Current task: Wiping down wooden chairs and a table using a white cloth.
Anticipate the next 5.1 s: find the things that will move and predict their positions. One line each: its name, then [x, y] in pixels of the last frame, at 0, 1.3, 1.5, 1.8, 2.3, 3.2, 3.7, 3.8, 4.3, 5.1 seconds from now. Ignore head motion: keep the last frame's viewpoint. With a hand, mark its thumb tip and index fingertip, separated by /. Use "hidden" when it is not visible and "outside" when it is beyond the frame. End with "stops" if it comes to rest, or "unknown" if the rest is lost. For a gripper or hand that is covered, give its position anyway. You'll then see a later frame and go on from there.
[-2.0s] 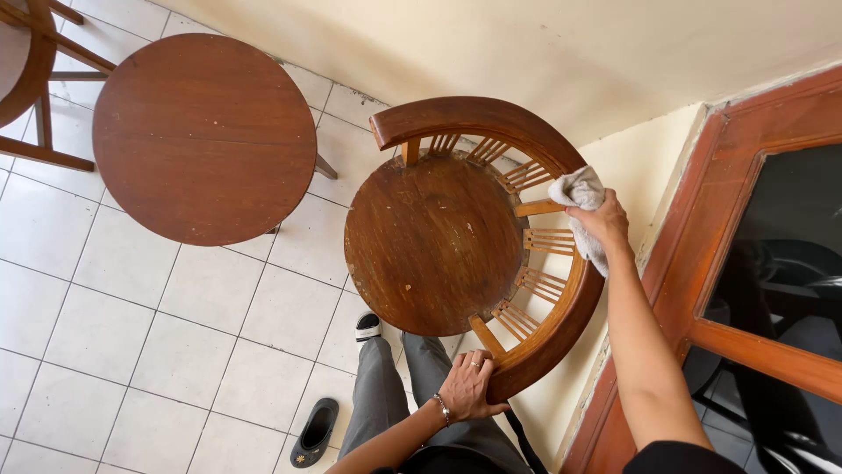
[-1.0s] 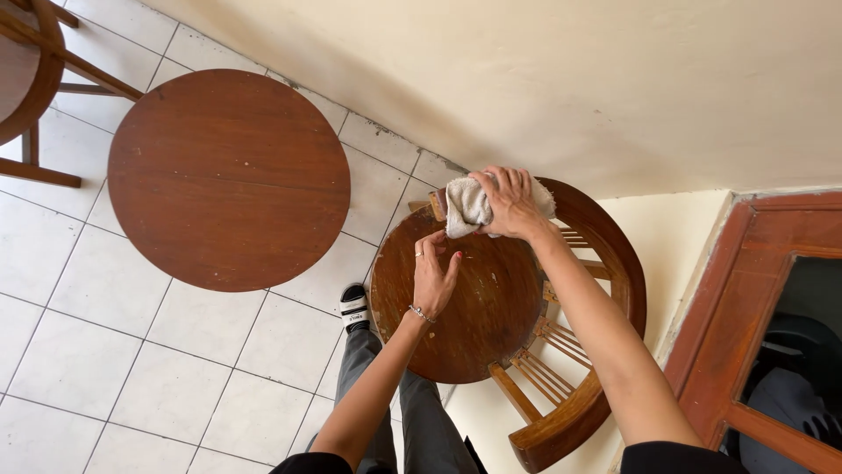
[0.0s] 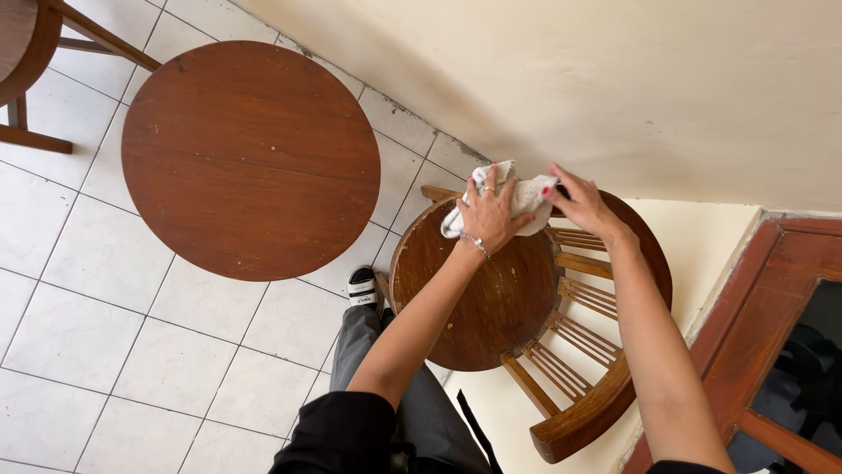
white cloth: [507, 200] [524, 201] [536, 197] [513, 202] [526, 205] [509, 206] [520, 197] [535, 214] [496, 203] [549, 214]
left hand: [533, 219]/[514, 174] [516, 195]/[529, 199] [543, 191]/[552, 192] [513, 192]/[522, 190] [528, 196]/[539, 200] [503, 193]/[514, 200] [537, 189]/[521, 185] [545, 215]/[541, 202] [511, 208]/[510, 204] [565, 214]/[566, 203]
right hand: [545, 197]/[548, 166] [569, 152]/[569, 143] [582, 161]/[577, 157] [590, 159]/[583, 158] [594, 155]/[585, 155] [587, 156]/[575, 157] [594, 156]/[583, 157] [593, 156]/[582, 156] [590, 156]/[580, 155] [655, 154]/[639, 153]

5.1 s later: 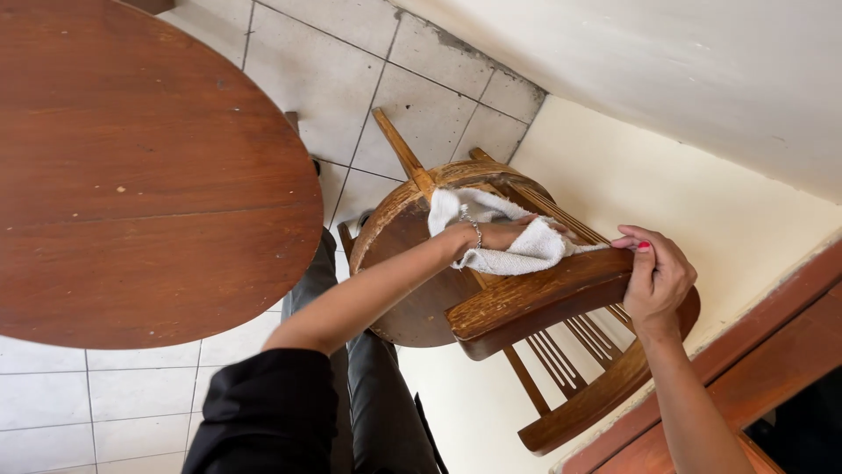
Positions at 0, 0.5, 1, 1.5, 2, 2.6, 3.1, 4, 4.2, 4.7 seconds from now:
white cloth: [507, 237] [526, 217] [528, 224] [494, 177] [542, 197] [490, 169] [509, 158] [500, 158] [524, 191] [455, 154]
left hand: [525, 242]/[529, 218] [558, 223]/[565, 225] [540, 217]/[539, 214] [554, 222]/[551, 216] [542, 224]/[542, 218] [597, 229]/[596, 222] [556, 216]/[566, 208] [548, 194]/[548, 197] [537, 228]/[540, 223] [446, 190]/[449, 191]
right hand: [647, 239]/[626, 226] [639, 245]/[615, 224] [648, 253]/[624, 236] [651, 238]/[626, 222] [646, 248]/[636, 225] [629, 236]/[621, 218] [637, 242]/[626, 222] [646, 229]/[624, 217] [642, 233]/[622, 225] [654, 232]/[627, 222]

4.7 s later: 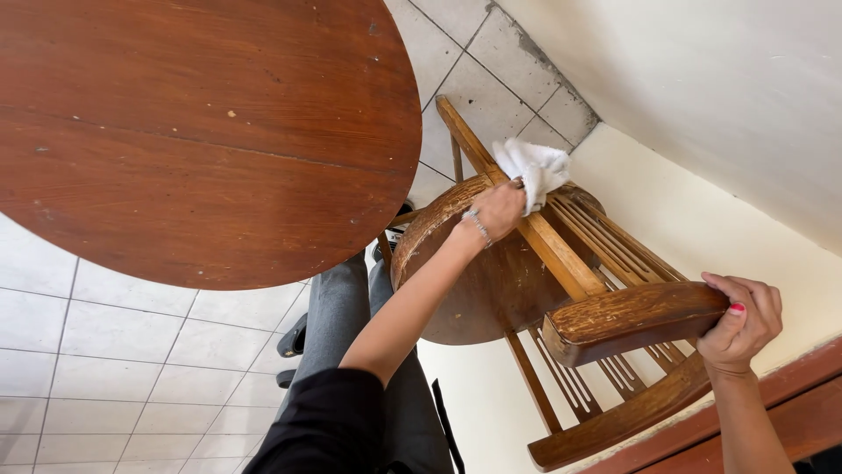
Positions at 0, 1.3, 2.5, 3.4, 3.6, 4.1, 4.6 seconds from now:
white cloth: [530, 167] [434, 158] [386, 270] [391, 269] [388, 297] [375, 268] [401, 299]
left hand: [514, 201]/[513, 202] [459, 175]/[459, 161] [401, 257]/[403, 246] [414, 263]/[405, 247] [416, 291]/[406, 274] [414, 286]/[417, 268] [430, 316]/[414, 288]
right hand: [743, 300]/[706, 281] [773, 257]/[733, 238] [512, 256]/[515, 246] [614, 194]/[630, 170] [605, 183]/[620, 166] [361, 322]/[351, 305] [406, 296]/[410, 291]

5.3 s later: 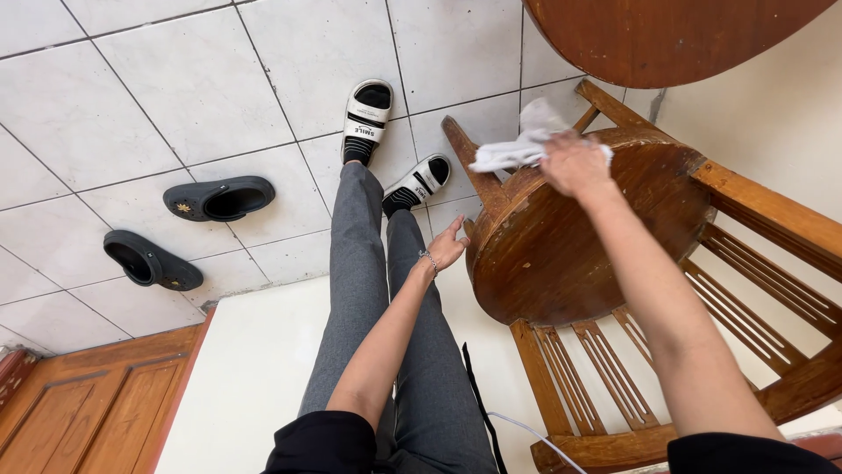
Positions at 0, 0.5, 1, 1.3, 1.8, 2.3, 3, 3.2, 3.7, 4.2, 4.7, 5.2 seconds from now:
white cloth: [533, 141] [467, 205] [488, 193] [538, 148] [506, 180] [485, 163] [469, 191] [510, 162] [483, 192] [634, 142] [645, 161] [511, 233]
left hand: [469, 242]/[460, 215] [479, 249]/[480, 231] [474, 260]/[474, 232] [486, 257]/[474, 226] [496, 247]/[473, 214] [472, 224]/[478, 220] [458, 234]/[456, 213] [465, 231]/[464, 204] [479, 225]/[485, 217] [510, 206]/[517, 177] [511, 211]/[515, 177] [500, 205]/[503, 188]
right hand: [544, 157]/[549, 142] [474, 227]/[475, 213] [487, 219]/[494, 220] [555, 167]/[563, 164] [524, 191]/[522, 173] [480, 207]/[488, 191] [467, 221]/[477, 219] [522, 168]/[532, 169] [509, 208]/[494, 192] [617, 193]/[630, 152] [620, 231]/[653, 181] [502, 302]/[508, 252]

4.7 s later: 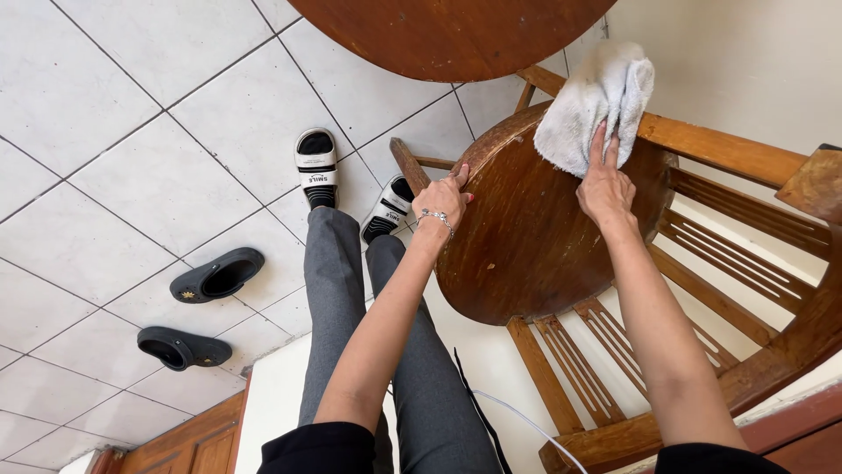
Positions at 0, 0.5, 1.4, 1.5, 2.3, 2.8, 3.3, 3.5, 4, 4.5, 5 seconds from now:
white cloth: [595, 108] [483, 220] [492, 284] [495, 263] [486, 225] [558, 262] [608, 160] [637, 224] [549, 204] [584, 254] [603, 257]
left hand: [472, 199]/[466, 164] [461, 195]/[462, 178] [454, 203]/[449, 188] [454, 205]/[448, 190] [448, 247]/[445, 182] [492, 243]/[508, 197] [499, 245]/[522, 199] [500, 269]/[517, 206] [492, 257]/[528, 208] [482, 266]/[518, 207] [487, 263]/[517, 207]
right hand: [594, 186]/[609, 125] [496, 290]/[485, 239] [463, 304]/[485, 284] [463, 286]/[489, 266] [456, 250]/[474, 223] [527, 265]/[559, 263] [573, 169]/[602, 157] [605, 218]/[634, 224] [508, 225]/[538, 208] [551, 246]/[575, 253] [590, 228]/[608, 253]

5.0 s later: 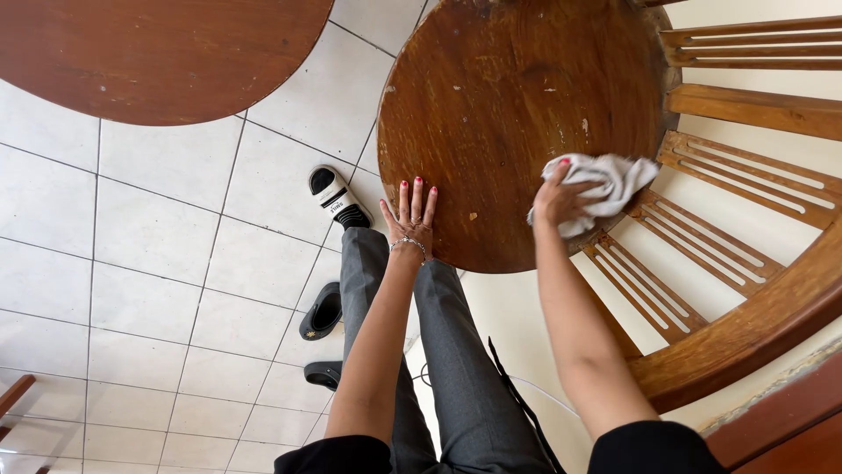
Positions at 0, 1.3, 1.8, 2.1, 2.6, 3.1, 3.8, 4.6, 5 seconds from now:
white cloth: [599, 187] [526, 165] [468, 179] [432, 154] [483, 236] [423, 151] [233, 114] [239, 35] [186, 14]
left hand: [430, 254]/[432, 188] [429, 235]/[441, 190] [427, 237]/[404, 187] [374, 223]/[325, 198] [329, 209]/[292, 196] [315, 205]/[276, 184] [305, 139]/[261, 91] [302, 42]/outside [249, 23]/outside
right hand: [563, 162]/[607, 178] [487, 203]/[524, 177] [430, 224]/[459, 192] [415, 212]/[409, 177] [509, 265]/[492, 243] [444, 194]/[432, 152] [342, 126]/[306, 76] [356, 46]/outside [321, 31]/outside

